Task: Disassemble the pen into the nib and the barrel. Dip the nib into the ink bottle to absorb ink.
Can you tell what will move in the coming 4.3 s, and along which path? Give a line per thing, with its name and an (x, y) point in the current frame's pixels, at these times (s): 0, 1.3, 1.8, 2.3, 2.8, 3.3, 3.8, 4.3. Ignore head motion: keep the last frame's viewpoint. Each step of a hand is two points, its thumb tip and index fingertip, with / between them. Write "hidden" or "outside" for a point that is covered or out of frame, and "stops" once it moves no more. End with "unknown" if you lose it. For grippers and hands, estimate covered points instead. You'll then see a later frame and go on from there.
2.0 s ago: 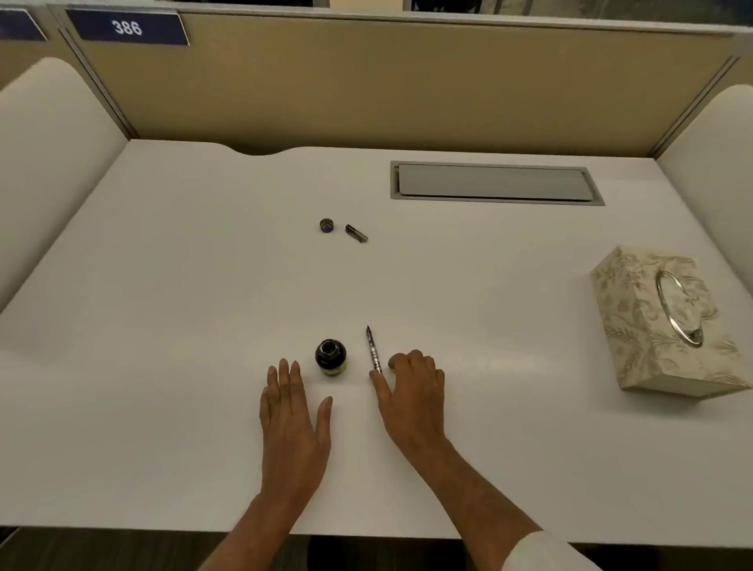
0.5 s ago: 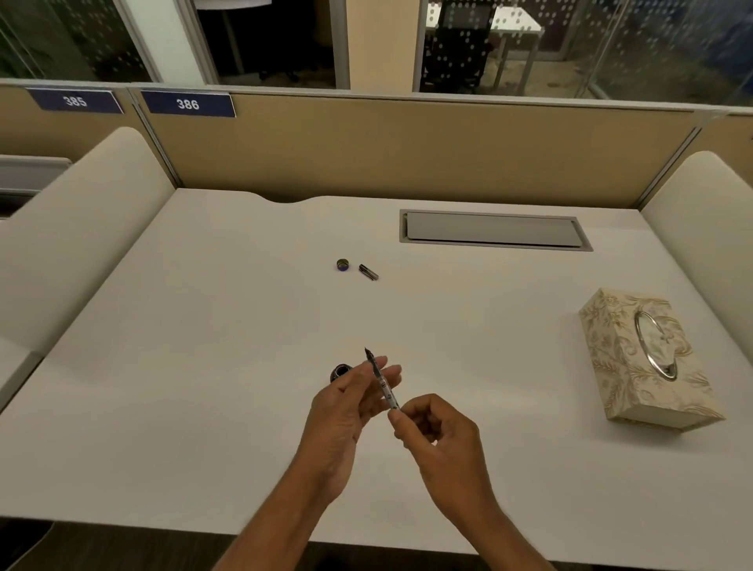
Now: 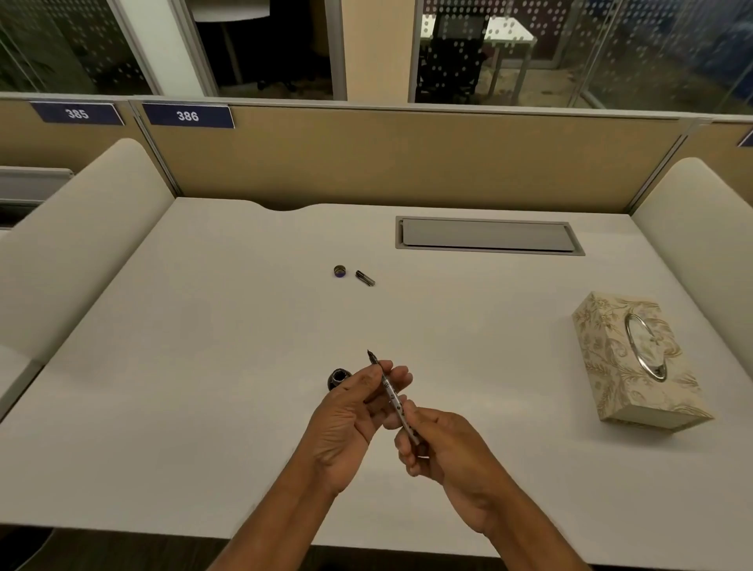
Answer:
fountain pen nib section with red converter: (384, 377) (394, 370) (399, 368) (402, 365) (405, 363) (387, 355) (367, 357) (353, 365)
silver patterned pen barrel: (402, 416) (421, 407) (428, 404) (427, 391) (426, 388) (437, 388) (421, 377) (414, 372)
left hand: (379, 374)/(392, 369) (389, 368)/(402, 361) (392, 363)/(403, 356) (394, 361)/(407, 352) (399, 359)/(410, 352) (375, 346)/(386, 338) (352, 344)/(362, 338) (338, 351)/(349, 344)
right hand: (405, 401)/(383, 428) (420, 392)/(410, 402) (425, 390)/(423, 391) (428, 399)/(431, 389) (435, 394)/(431, 393) (451, 401)/(451, 397) (420, 381)/(422, 383) (413, 382)/(417, 382)

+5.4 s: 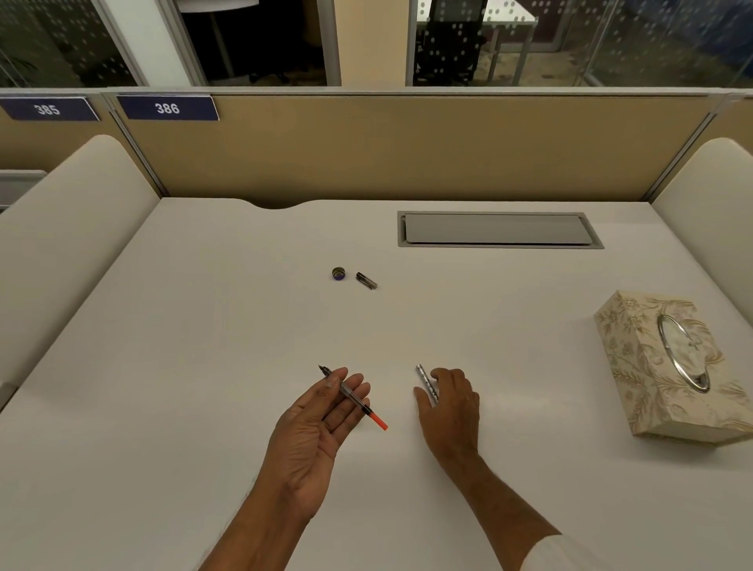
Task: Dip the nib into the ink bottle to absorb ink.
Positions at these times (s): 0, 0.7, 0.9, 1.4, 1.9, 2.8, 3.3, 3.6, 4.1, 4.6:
fountain pen nib section with red converter: (353, 398) (351, 427) (357, 427) (361, 410) (352, 402) (346, 395) stops
left hand: (336, 383)/(348, 373) (336, 416)/(349, 405) (342, 417)/(355, 405) (354, 405)/(372, 398) (352, 401)/(370, 393) (350, 393)/(363, 388) (350, 393)/(363, 385) (348, 398)/(368, 397) (336, 403)/(328, 392) (345, 397)/(346, 382)
right hand: (419, 395)/(430, 383) (380, 451)/(385, 445) (376, 452)/(378, 447) (381, 434)/(376, 427) (370, 419)/(361, 409) (360, 401)/(353, 389) (356, 395)/(355, 389) (359, 395)/(357, 391) (354, 393)/(355, 390) (357, 385)/(358, 384)

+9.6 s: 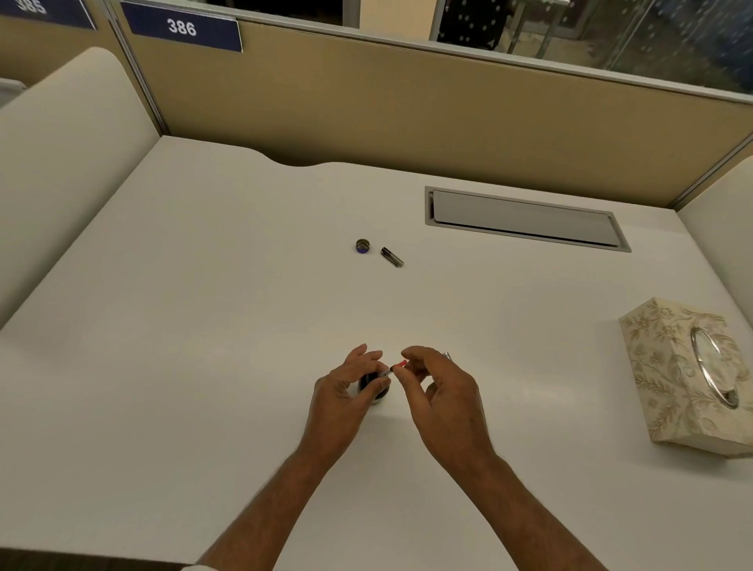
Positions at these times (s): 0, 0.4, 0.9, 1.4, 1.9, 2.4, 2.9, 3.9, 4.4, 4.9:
right hand: (402, 369)/(402, 361) (405, 370)/(401, 369) (403, 370)/(400, 376) (400, 369)/(400, 376) (398, 368)/(396, 365) (400, 367)/(395, 369) (396, 365)/(393, 365) (402, 367)/(406, 377) (406, 371)/(402, 377) (401, 368)/(408, 387)

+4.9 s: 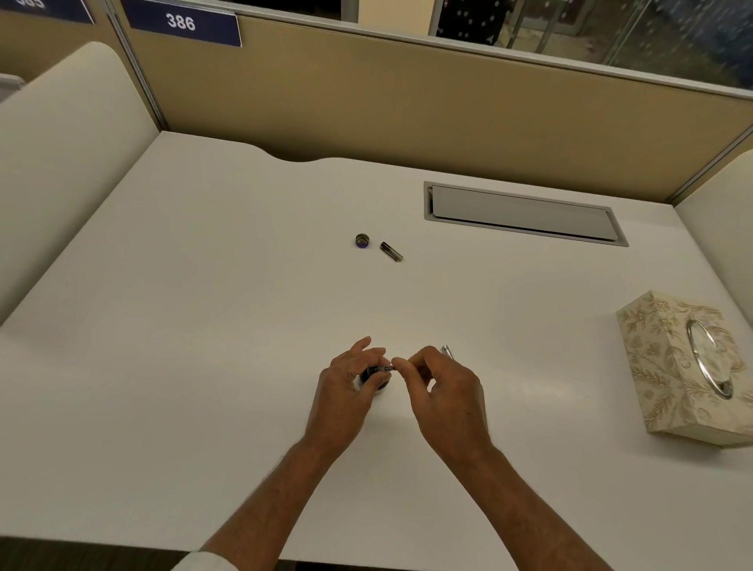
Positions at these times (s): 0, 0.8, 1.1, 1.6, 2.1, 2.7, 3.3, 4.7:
fountain pen nib section with red converter: (387, 369) (388, 368) (385, 368) (386, 369) (388, 367) (388, 367) (386, 367) (421, 379)
left hand: (382, 372)/(390, 360) (384, 371)/(390, 365) (382, 372)/(389, 355) (382, 371)/(390, 361) (383, 370)/(389, 363) (382, 371)/(391, 359) (381, 370)/(388, 353) (385, 381)/(374, 345)
right hand: (401, 359)/(408, 377) (404, 364)/(401, 365) (397, 361)/(410, 379) (400, 361)/(405, 363) (406, 362)/(407, 370) (403, 357)/(412, 376) (396, 361)/(409, 351) (432, 389)/(433, 386)

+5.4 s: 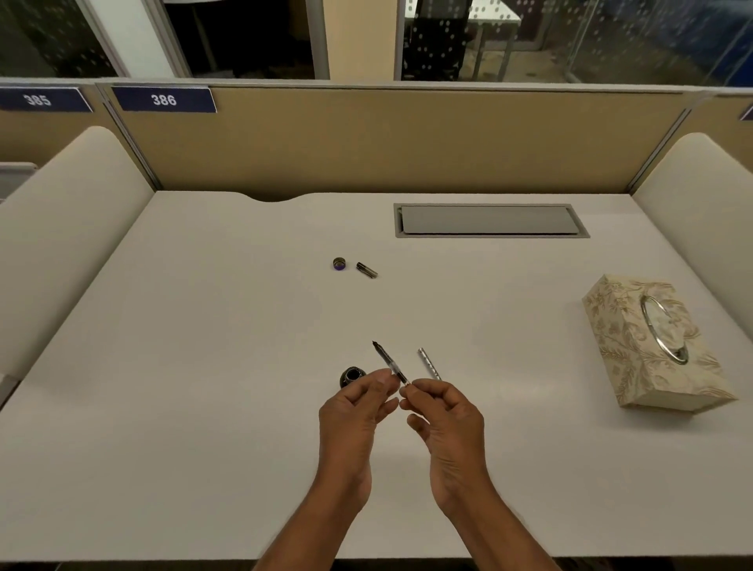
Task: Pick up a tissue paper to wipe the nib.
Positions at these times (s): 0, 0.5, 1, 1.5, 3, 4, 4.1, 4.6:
fountain pen nib section with red converter: (397, 370) (461, 361) (551, 373) (564, 371) (654, 336) stops
left hand: (388, 379)/(395, 373) (460, 377)/(466, 368) (560, 386)/(558, 380) (567, 386)/(570, 382) (661, 333)/(659, 335) (660, 335)/(663, 338) stops
right hand: (407, 393)/(410, 388) (474, 389)/(477, 385) (569, 413)/(572, 407) (580, 417)/(583, 411) (665, 333)/(669, 325) (683, 324)/(682, 325) (684, 323)/(684, 324) (687, 319)/(686, 323)

